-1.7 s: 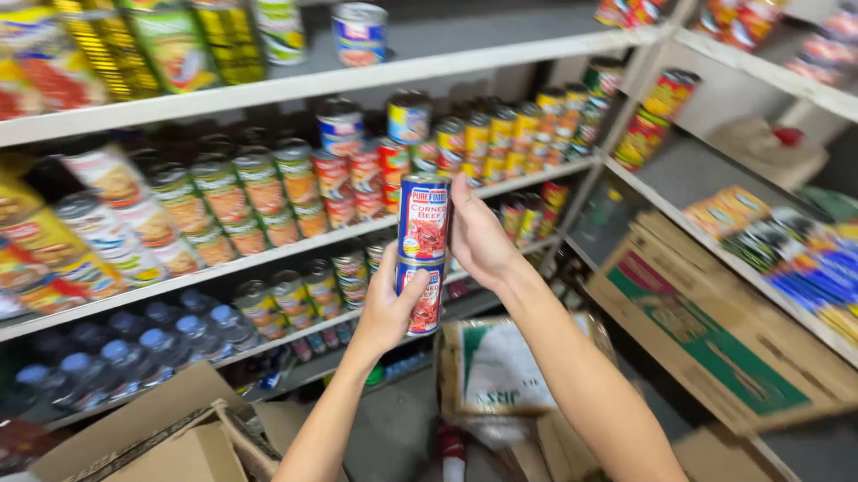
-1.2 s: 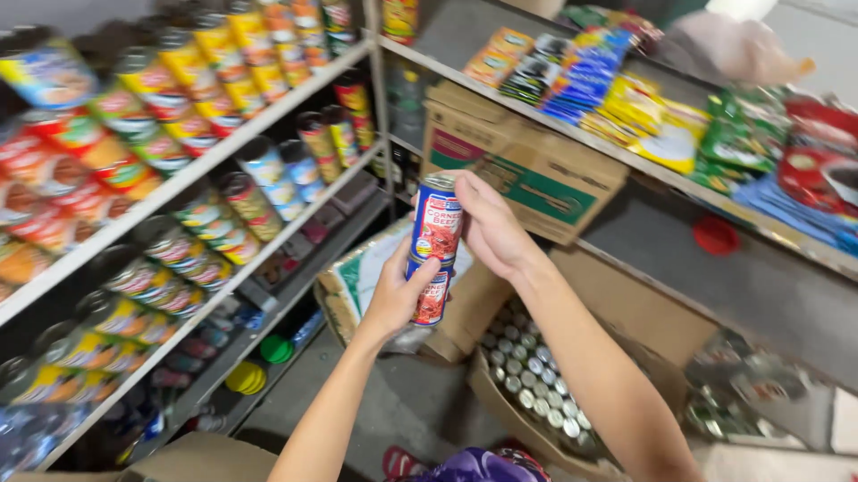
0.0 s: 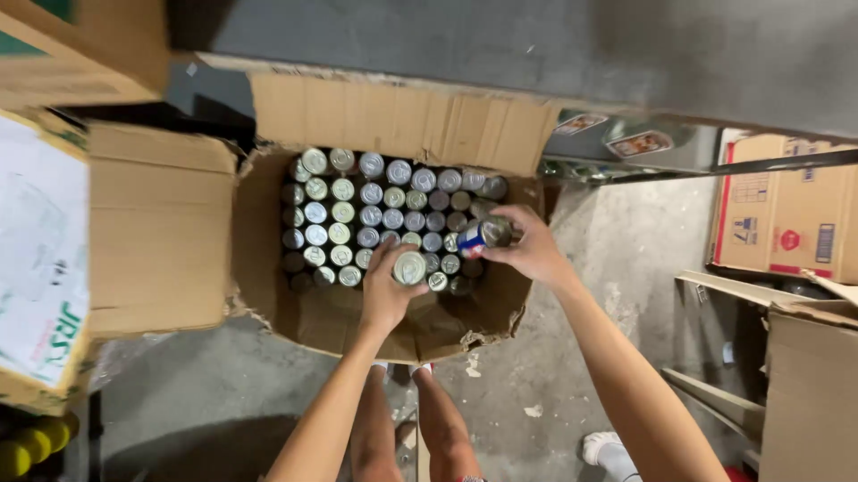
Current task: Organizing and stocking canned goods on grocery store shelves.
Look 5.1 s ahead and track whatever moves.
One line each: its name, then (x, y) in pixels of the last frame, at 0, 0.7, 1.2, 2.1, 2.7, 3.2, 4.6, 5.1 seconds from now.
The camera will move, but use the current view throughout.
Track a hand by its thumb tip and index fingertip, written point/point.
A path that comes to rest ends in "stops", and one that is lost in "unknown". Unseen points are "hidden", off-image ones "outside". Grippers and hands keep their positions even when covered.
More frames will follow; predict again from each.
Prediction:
blue Purefoods corned beef can: (485, 234) (464, 199) (461, 201) (462, 200) (468, 201) (468, 201) hidden hidden
blue Purefoods corned beef can: (409, 268) (426, 244) (429, 237) (432, 221) (445, 203) (443, 203) hidden hidden
left hand: (427, 289)/(413, 247) (438, 264)/(429, 229) (439, 256)/(430, 222) (443, 238)/(433, 206) (453, 218)/(440, 192) (449, 214)/(434, 196) (172, 332)/(201, 299) unknown
right hand: (484, 256)/(491, 216) (463, 216)/(471, 187) (463, 215)/(472, 191) (466, 219)/(469, 198) (463, 233)/(472, 212) (467, 234)/(473, 211) (296, 311)/(281, 285) unknown

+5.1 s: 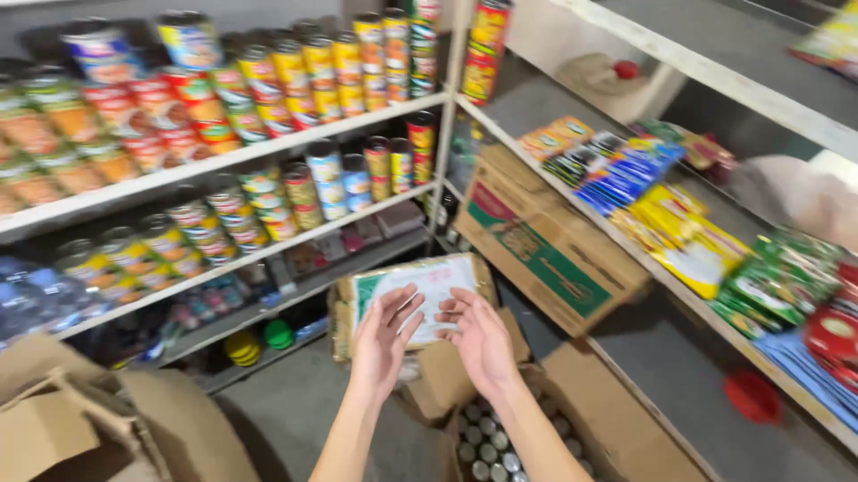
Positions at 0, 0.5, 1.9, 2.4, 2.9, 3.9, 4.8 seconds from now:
white and green Young's Town can: hidden outside outside outside outside outside (60, 150)
left hand: (376, 302)/(401, 294) (135, 234)/(177, 206) outside outside outside outside outside/(21, 105)
right hand: (476, 305)/(451, 298) (280, 193)/(251, 190) outside outside outside outside outside

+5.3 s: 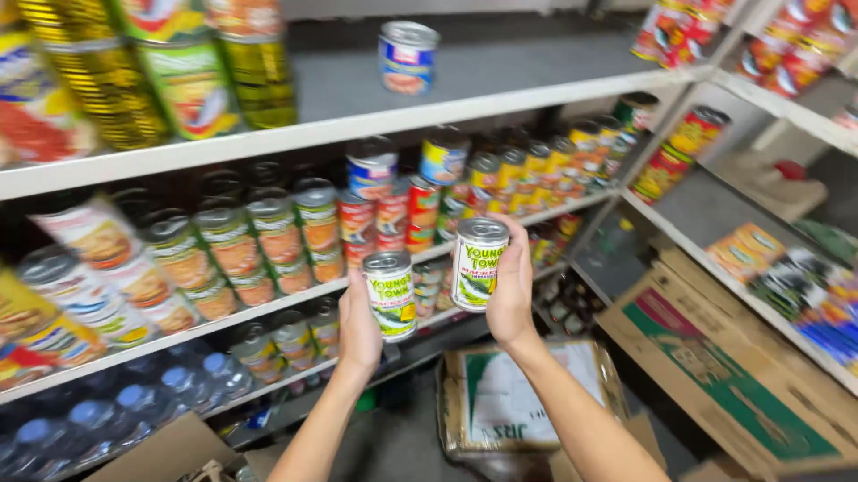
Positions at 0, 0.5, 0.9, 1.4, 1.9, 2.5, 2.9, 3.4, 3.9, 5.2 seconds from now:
white and green Young's Town can: (390, 295) (589, 419) outside outside outside outside outside outside outside outside
white and green Young's Town can: (480, 264) (651, 431) outside outside outside outside outside outside stops
left hand: (350, 271)/(400, 269) (555, 374)/(594, 399) outside outside outside outside outside outside outside outside
right hand: (519, 240)/(493, 212) (699, 422)/(664, 387) outside outside outside outside outside outside outside outside

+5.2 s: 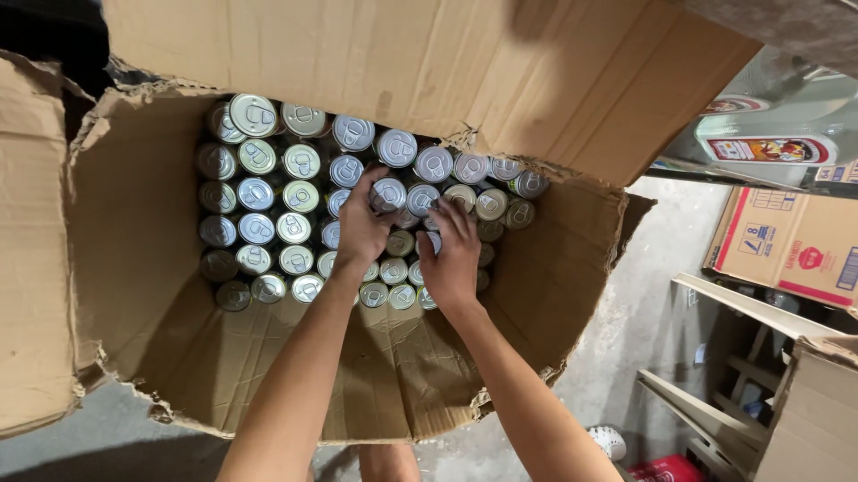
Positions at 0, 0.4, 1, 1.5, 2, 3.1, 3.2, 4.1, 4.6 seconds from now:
left hand: (400, 213)/(386, 173) (396, 212)/(377, 159) (395, 220)/(355, 177) (196, 365)/(164, 282) unknown
right hand: (422, 235)/(430, 210) (418, 250)/(426, 211) (420, 264)/(424, 219) (326, 334)/(327, 307) outside unknown

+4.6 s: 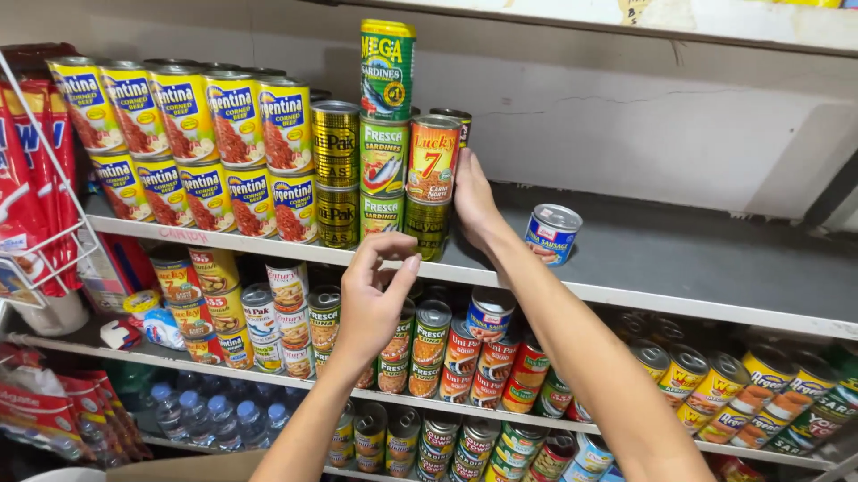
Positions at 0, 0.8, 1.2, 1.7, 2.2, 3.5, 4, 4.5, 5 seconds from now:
black Family's sardines can: (456, 130) (494, 167) (505, 172) (578, 214) (561, 377) hidden hidden hidden outside
black Family's sardines can: hidden (476, 236) (485, 239) (465, 261) (459, 384) outside hidden outside outside
left hand: (415, 260)/(411, 244) (475, 240)/(462, 204) (499, 245)/(461, 194) (487, 277)/(429, 217) (464, 379)/(452, 326) outside unknown
right hand: (468, 148)/(445, 143) (524, 172)/(489, 168) (535, 183)/(498, 173) (618, 227)/(560, 206) (604, 381)/(556, 360) unknown

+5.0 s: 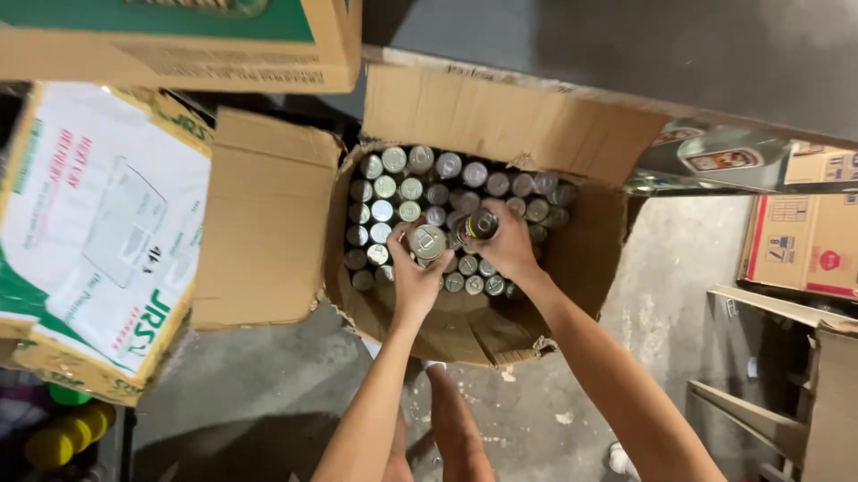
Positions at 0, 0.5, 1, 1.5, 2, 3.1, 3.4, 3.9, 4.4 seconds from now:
black Family's sardines can: (475, 226) (447, 197) (439, 194) (440, 195) (440, 191) hidden hidden hidden (442, 191)
black Family's sardines can: (426, 244) (409, 247) (405, 247) (403, 245) (411, 228) (416, 191) (414, 194) (424, 189) (425, 187)
left hand: (450, 251)/(409, 224) (426, 255)/(402, 233) (422, 257)/(401, 232) (420, 254)/(400, 231) (424, 241)/(407, 213) (408, 195)/(410, 183) (405, 200)/(407, 187) (416, 199)/(413, 188) (417, 195)/(413, 189)
right hand: (467, 242)/(484, 209) (450, 214)/(448, 185) (449, 214)/(443, 189) (448, 211)/(444, 183) (441, 209)/(444, 186) (430, 181)/(427, 180) (427, 182)/(424, 182) (437, 177)/(435, 171) (445, 186)/(444, 179)

